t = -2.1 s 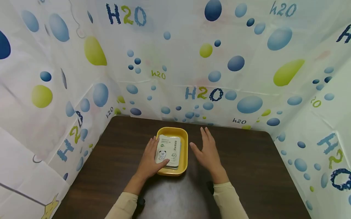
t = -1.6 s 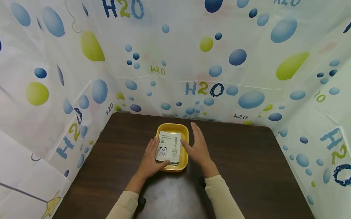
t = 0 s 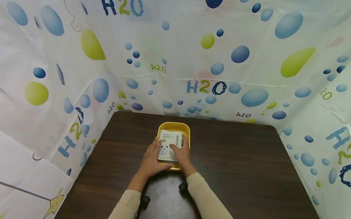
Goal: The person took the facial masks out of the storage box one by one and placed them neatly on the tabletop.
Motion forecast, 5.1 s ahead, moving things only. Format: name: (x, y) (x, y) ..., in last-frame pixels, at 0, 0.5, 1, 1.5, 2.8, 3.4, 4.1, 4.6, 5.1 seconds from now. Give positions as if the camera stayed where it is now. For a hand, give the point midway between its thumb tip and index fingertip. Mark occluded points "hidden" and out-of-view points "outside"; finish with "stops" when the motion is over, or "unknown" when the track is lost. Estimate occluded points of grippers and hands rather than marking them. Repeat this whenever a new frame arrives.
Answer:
white panda facial mask packet: (170, 145) (169, 144) (168, 143) (169, 142) (193, 127) (207, 128) (202, 138) stops
right hand: (173, 138) (170, 140) (168, 142) (171, 140) (196, 127) (209, 129) (205, 138) (205, 140) (204, 140)

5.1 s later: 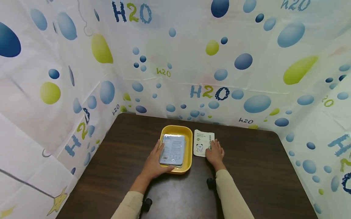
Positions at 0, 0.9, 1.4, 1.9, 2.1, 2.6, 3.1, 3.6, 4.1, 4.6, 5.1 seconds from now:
right hand: (206, 144) (206, 144) (206, 144) (207, 143) (207, 142) (209, 132) (200, 125) (185, 130) (175, 137) stops

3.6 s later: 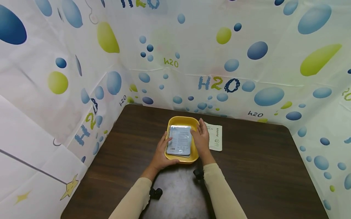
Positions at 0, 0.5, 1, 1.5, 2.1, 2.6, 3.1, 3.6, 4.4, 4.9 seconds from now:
light blue facial mask packet with text and barcode: (179, 140) (179, 140) (179, 140) (179, 139) (179, 140) (179, 138) (181, 137) (186, 131) (199, 118) (213, 110)
right hand: (192, 123) (182, 130) (184, 131) (183, 132) (179, 133) (180, 132) (181, 130) (187, 126) (202, 113) (216, 105)

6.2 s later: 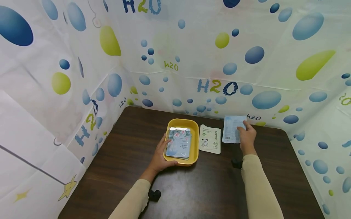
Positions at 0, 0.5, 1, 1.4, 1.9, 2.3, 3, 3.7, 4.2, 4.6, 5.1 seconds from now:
light blue facial mask packet with text and barcode: (235, 130) (234, 141) (236, 144) stops
right hand: (238, 123) (238, 137) (239, 145) (238, 145) (240, 146) (240, 146) (242, 137) (241, 122) (224, 113) (209, 111) (191, 120)

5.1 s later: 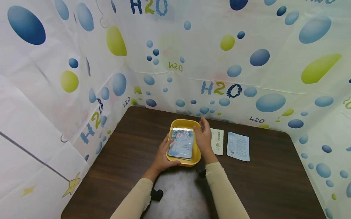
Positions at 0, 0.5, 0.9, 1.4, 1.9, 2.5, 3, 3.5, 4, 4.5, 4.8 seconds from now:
blue floral facial mask packet: (181, 143) (181, 143) (181, 143) (181, 142) (180, 142) (181, 142) (181, 141) (181, 141) (182, 139) (187, 134) (190, 131)
right hand: (195, 121) (186, 131) (184, 133) (184, 134) (183, 135) (180, 135) (180, 135) (181, 135) (183, 133) (189, 128) (193, 124)

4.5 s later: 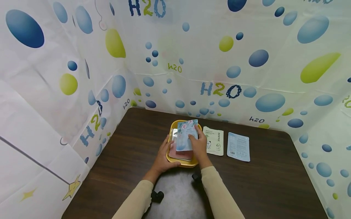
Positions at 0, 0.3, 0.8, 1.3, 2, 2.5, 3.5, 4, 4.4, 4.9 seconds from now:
blue floral facial mask packet: (187, 135) (190, 132) (199, 126) (214, 123) (243, 123) (262, 132) (264, 150) (263, 154) stops
right hand: (189, 129) (192, 125) (201, 120) (218, 117) (248, 117) (266, 128) (269, 146) (267, 153) stops

